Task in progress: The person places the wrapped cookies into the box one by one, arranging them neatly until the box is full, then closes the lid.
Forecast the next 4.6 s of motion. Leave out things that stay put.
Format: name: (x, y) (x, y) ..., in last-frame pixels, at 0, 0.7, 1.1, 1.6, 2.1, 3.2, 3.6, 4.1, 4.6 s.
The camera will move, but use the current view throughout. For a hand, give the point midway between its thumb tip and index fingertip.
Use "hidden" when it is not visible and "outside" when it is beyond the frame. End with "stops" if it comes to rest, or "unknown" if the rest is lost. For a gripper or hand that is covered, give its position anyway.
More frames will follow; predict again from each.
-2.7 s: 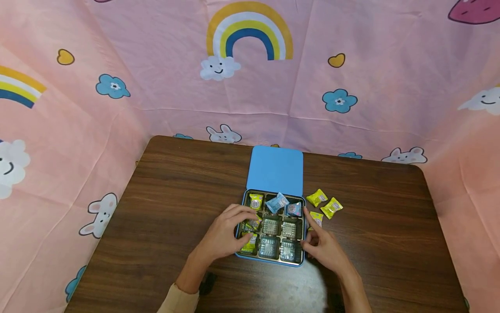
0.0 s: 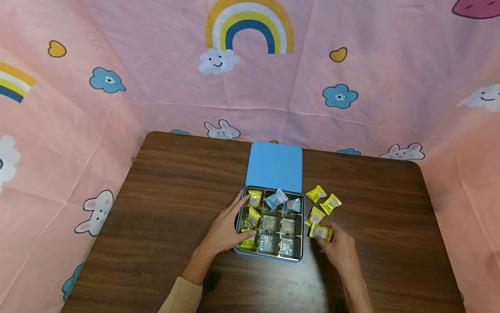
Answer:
yellow wrapped cookie: (320, 232) (320, 227) (304, 223) (291, 221) (280, 220) (271, 226) (273, 222) stops
right hand: (311, 230) (311, 225) (295, 221) (280, 218) (269, 218) (269, 220) (280, 216) (285, 215) (291, 215)

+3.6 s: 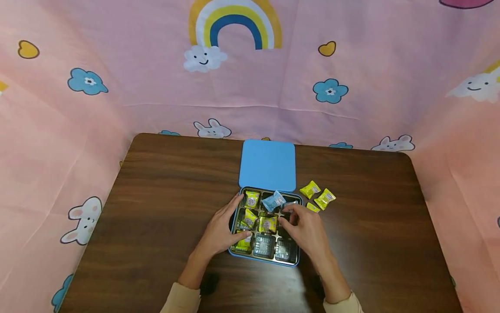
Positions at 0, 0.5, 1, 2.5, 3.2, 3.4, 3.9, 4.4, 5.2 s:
right hand: (274, 215) (279, 214) (285, 214) (302, 214) (302, 213) (303, 212) (303, 212) stops

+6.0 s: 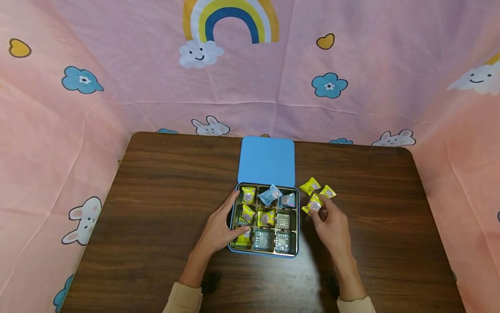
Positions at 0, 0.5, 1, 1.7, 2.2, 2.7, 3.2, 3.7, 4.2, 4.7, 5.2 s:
yellow wrapped cookie: (313, 204) (310, 206) (304, 208) (286, 220) stops
right hand: (306, 203) (304, 203) (301, 202) (294, 207) (297, 207) (302, 205) (309, 202) (311, 202) (315, 200) (318, 196) (316, 196)

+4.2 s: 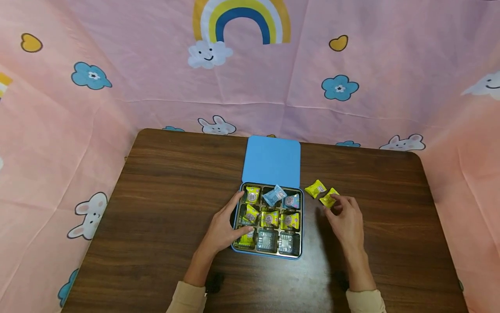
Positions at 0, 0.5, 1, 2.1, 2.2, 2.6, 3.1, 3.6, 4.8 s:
yellow wrapped cookie: (330, 198) (329, 198) (329, 197) (332, 201) (331, 202) (331, 203) (329, 205) (326, 208) (311, 226)
right hand: (319, 202) (322, 199) (321, 198) (321, 197) (321, 199) (319, 201) (318, 203) (315, 206) (298, 225)

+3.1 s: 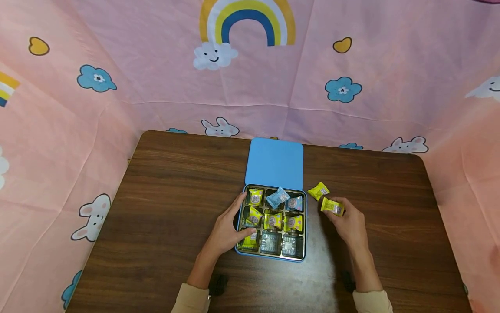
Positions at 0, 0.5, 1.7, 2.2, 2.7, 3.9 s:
yellow wrapped cookie: (333, 207) (330, 210) (315, 228) (310, 236) (305, 243) (293, 246)
right hand: (322, 205) (318, 208) (301, 227) (297, 235) (293, 243) (289, 241)

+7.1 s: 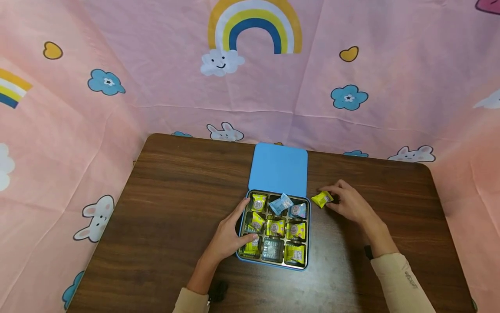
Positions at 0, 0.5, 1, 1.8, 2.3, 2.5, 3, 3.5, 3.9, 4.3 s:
yellow wrapped cookie: (322, 198) (323, 198) (323, 202) (309, 222) (300, 234) (298, 238) (290, 244) (285, 245) (272, 248) (272, 248)
right hand: (316, 197) (317, 199) (317, 204) (302, 224) (293, 235) (289, 239) (282, 246) (278, 248) (275, 249) (278, 244)

